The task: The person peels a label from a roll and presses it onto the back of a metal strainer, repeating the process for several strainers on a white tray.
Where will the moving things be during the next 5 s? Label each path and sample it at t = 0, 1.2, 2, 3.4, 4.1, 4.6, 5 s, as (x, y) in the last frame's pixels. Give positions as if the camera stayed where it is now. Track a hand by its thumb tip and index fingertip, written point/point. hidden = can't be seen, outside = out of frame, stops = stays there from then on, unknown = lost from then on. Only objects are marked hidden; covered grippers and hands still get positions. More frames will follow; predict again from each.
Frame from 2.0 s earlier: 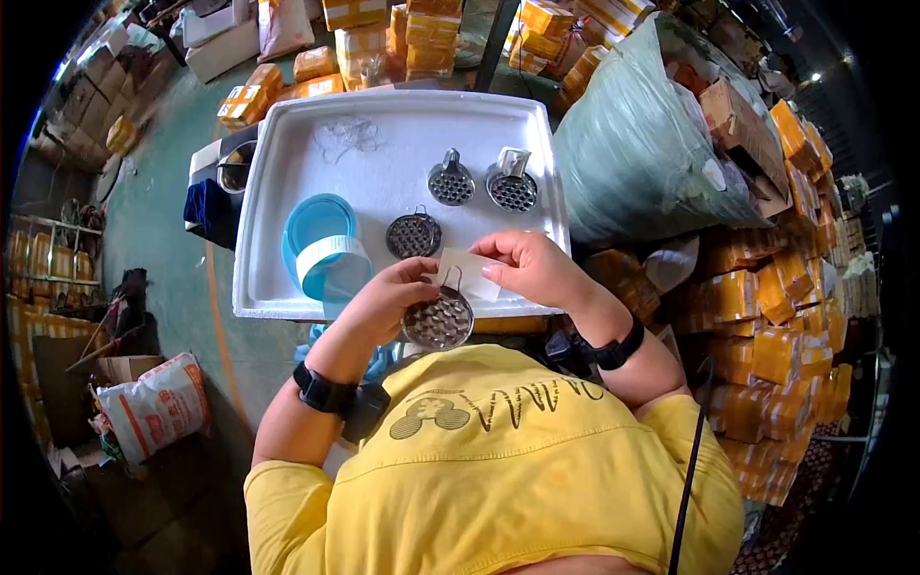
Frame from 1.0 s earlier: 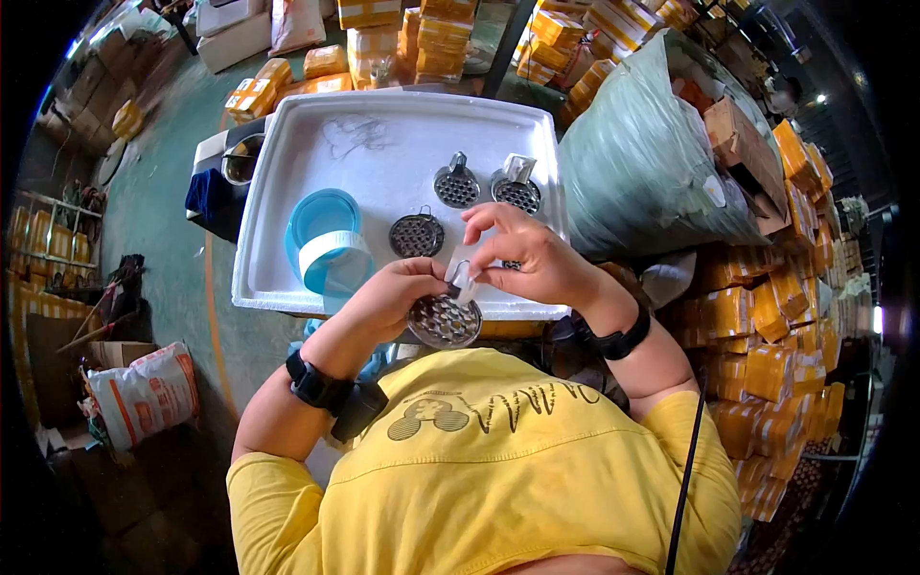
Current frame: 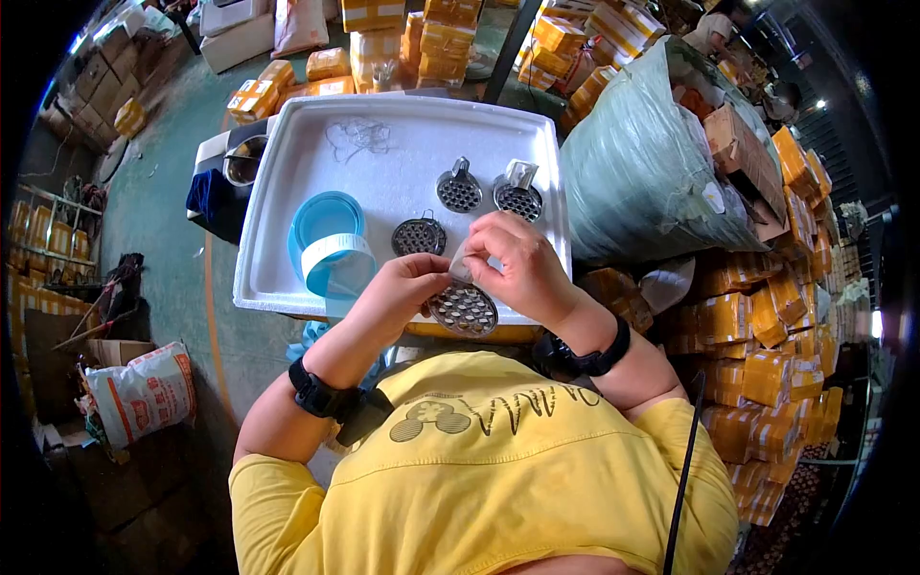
round perforated metal strainer: (463, 308) (467, 318) (511, 319) (483, 353) (523, 264) stops
label strip with blue backing: (338, 262) (338, 262) (338, 262) (338, 262) (341, 261) (309, 267) (325, 264)
white adhesive label: (464, 263) (473, 263) (547, 274) (497, 305) (535, 245) stops
left hand: (446, 278)/(452, 270) (466, 280)/(467, 272) (560, 300)/(553, 293) (493, 313)/(492, 311) (342, 271)/(326, 263) (300, 273)/(306, 254) (312, 277)/(321, 267)
right hand: (474, 257)/(479, 250) (484, 271)/(488, 264) (568, 289)/(570, 284) (508, 315)/(508, 309) (469, 265)/(461, 251) (377, 295)/(362, 249) (360, 268)/(356, 265)

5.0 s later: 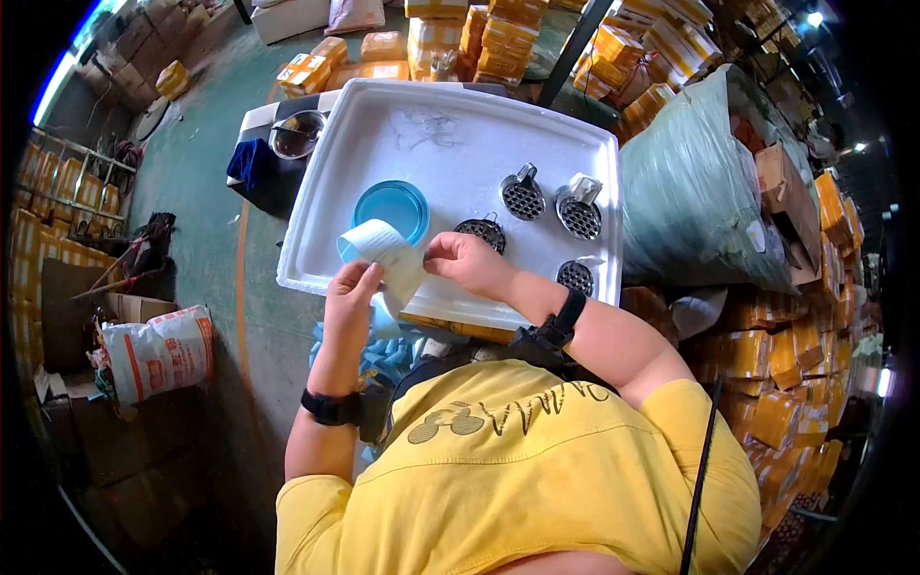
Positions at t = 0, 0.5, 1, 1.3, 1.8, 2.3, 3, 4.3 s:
label strip with blue backing: (382, 254) (397, 280) (437, 267) (404, 252) (441, 270) (443, 289) (437, 291) (397, 268)
white adhesive label: hidden hidden hidden hidden hidden (466, 313) (483, 307) (611, 270)
left hand: (372, 268)/(382, 258) (439, 319)/(430, 277) (423, 297)/(410, 253) (400, 259)/(388, 245) (363, 260)/(405, 267) (433, 281)/(451, 280) (455, 274)/(472, 282) (482, 251)/(474, 230)
right hand: (425, 266)/(420, 261) (422, 294)/(408, 276) (464, 260)/(454, 263) (473, 268)/(476, 266) (479, 277)/(468, 272) (475, 302)/(464, 290) (493, 285)/(490, 278) (621, 287)/(620, 282)

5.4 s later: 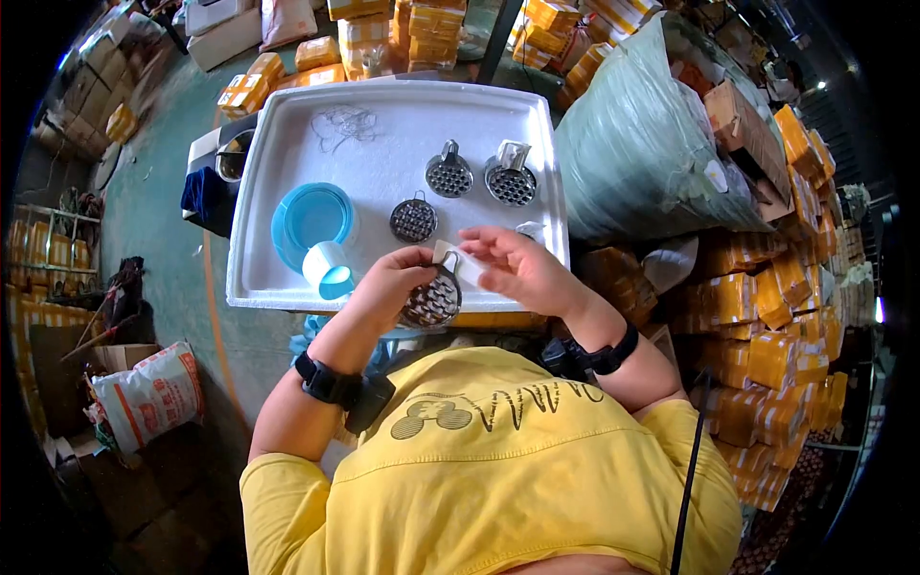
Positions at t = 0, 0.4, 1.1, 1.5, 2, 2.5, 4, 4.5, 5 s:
round perforated metal strainer: (430, 296) (437, 307) (454, 302) (452, 301) (450, 291) (460, 306) (522, 250) (511, 249) (511, 249)
label strip with blue backing: (329, 269) (329, 269) (329, 269) (329, 269) (329, 269) (329, 269) (329, 269) (338, 271) (357, 281)
white adhesive label: (459, 263) (460, 269) (457, 259) (454, 258) (450, 240) (461, 252) (551, 234) (531, 227) (531, 227)
left hand: (434, 271)/(442, 262) (444, 280)/(455, 274) (439, 274)/(449, 270) (435, 271)/(444, 268) (435, 258)/(436, 259) (449, 274)/(453, 272) (420, 236)/(417, 231) (367, 298)/(351, 299) (363, 267)/(381, 272)
right hand: (482, 273)/(464, 242) (484, 285)/(473, 282) (469, 262)/(469, 256) (462, 258)/(464, 253) (460, 259)/(451, 235) (460, 260)/(461, 253) (545, 235)/(548, 226) (413, 286)/(417, 277) (392, 281)/(386, 265)

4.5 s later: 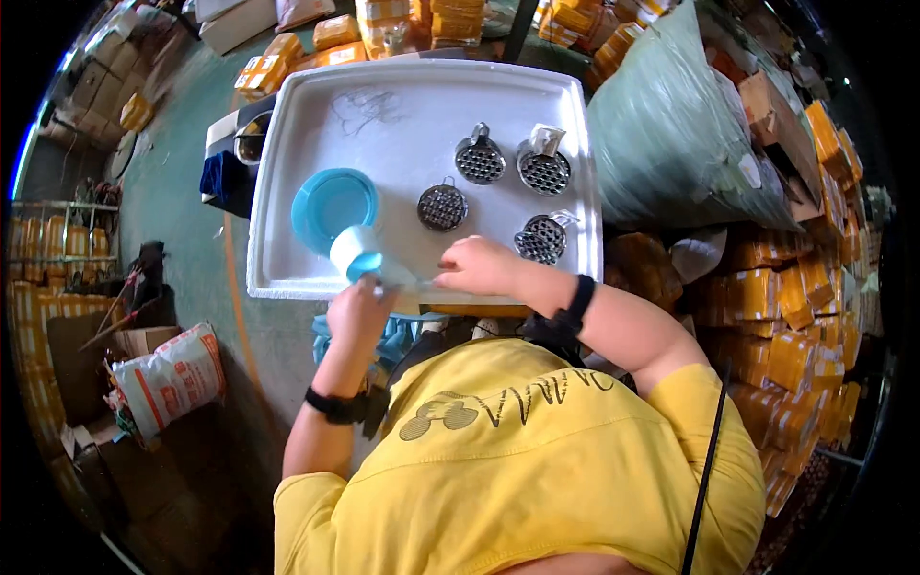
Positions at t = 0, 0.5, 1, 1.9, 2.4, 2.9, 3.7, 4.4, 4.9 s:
round perforated metal strainer: (441, 207) (441, 207) (441, 207) (444, 207) (449, 235) (473, 283) (475, 303) (474, 311) (494, 301)
label strip with blue backing: (362, 260) (382, 272) (381, 273) (341, 270) stops
white adhesive label: hidden (418, 292) (429, 289) (619, 222) (592, 230) (524, 243) (501, 255) (497, 266) (495, 253)
left hand: (393, 290)/(376, 289) (389, 258)/(408, 263) (400, 251)/(418, 259) (442, 204)/(439, 186) (455, 242)/(442, 213) (472, 257)/(479, 250) (483, 279)/(492, 260) (482, 284)/(493, 277) (482, 275)/(494, 267)
right hand: (442, 278)/(445, 267) (419, 274)/(413, 257) (430, 264)/(428, 257) (636, 228)/(638, 214) (607, 239)/(605, 236) (540, 238)/(536, 228) (519, 256)/(511, 241) (530, 284)/(516, 289) (505, 242)/(504, 234)

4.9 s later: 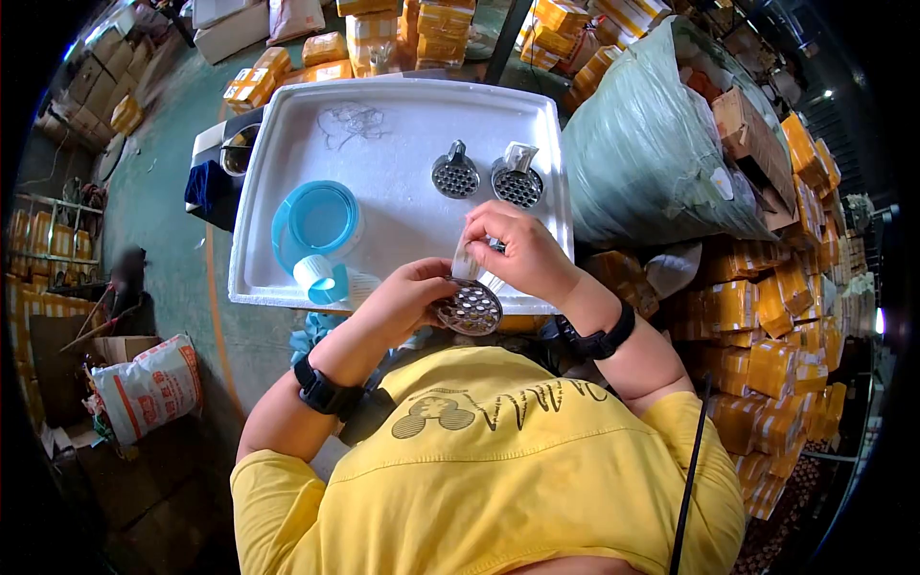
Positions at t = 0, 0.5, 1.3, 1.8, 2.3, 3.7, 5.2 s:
round perforated metal strainer: (467, 306) (465, 304) (465, 295) (464, 307) (468, 319) (541, 345) (519, 257)
label strip with blue backing: (321, 277) (321, 277) (321, 277) (321, 277) (321, 277) (321, 277) (347, 279)
white adhesive label: (467, 259) (465, 252) (468, 243) (467, 250) (475, 268) (555, 307) (532, 231)
left hand: (456, 280)/(467, 274) (455, 269)/(463, 271) (453, 263)/(459, 265) (462, 267)/(459, 266) (470, 267)/(468, 275) (510, 237)/(520, 219) (384, 295)/(380, 293)
right hand: (477, 247)/(476, 240) (474, 243)/(474, 235) (463, 251)/(464, 239) (468, 247)/(470, 256) (477, 284)/(474, 280) (562, 311)/(563, 307) (415, 280)/(411, 263)

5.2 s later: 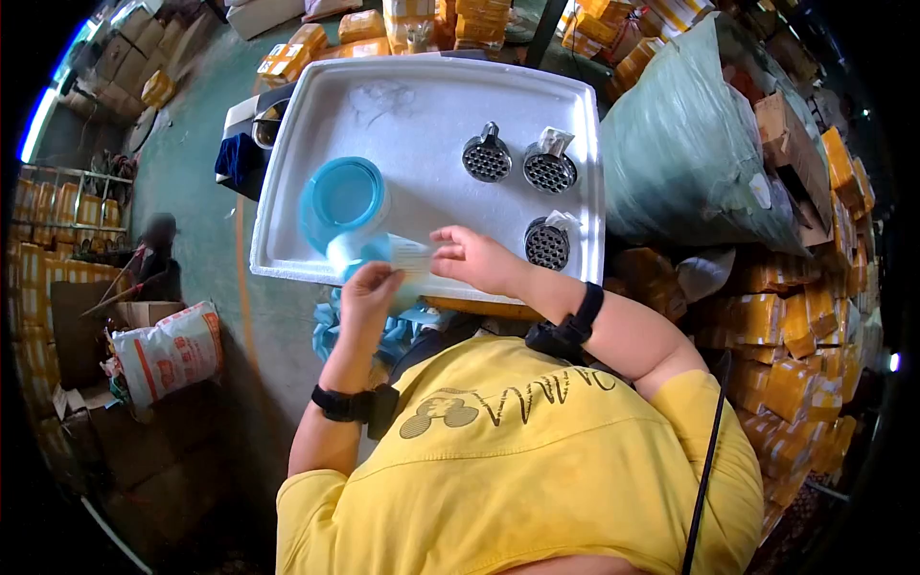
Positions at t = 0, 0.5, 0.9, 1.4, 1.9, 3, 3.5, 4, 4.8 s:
round perforated metal strainer: (487, 158) (487, 158) (487, 158) (487, 158) (487, 158) (448, 183) (474, 276) (479, 300) (483, 312)
label strip with blue backing: (367, 257) (363, 271) (357, 275) (342, 260) hidden hidden (371, 247) stops
white adhesive label: hidden (410, 284) (408, 285) (522, 199) (632, 264) (593, 243) (543, 228) (521, 257) (531, 268)
left hand: (403, 276)/(400, 274) (376, 259)/(396, 266) (374, 258)/(397, 264) (394, 262)/(379, 280) (484, 144)/(479, 116) (448, 160)/(450, 153) (479, 245)/(487, 246) (490, 265)/(500, 256) (496, 277)/(500, 274)
right hand: (436, 263)/(434, 245) (407, 266)/(400, 254) (406, 263)/(404, 256) (563, 225)/(559, 215) (636, 286)/(647, 270) (601, 254)/(601, 250) (553, 241)/(546, 211) (539, 264)/(517, 232) (549, 278)/(528, 266)

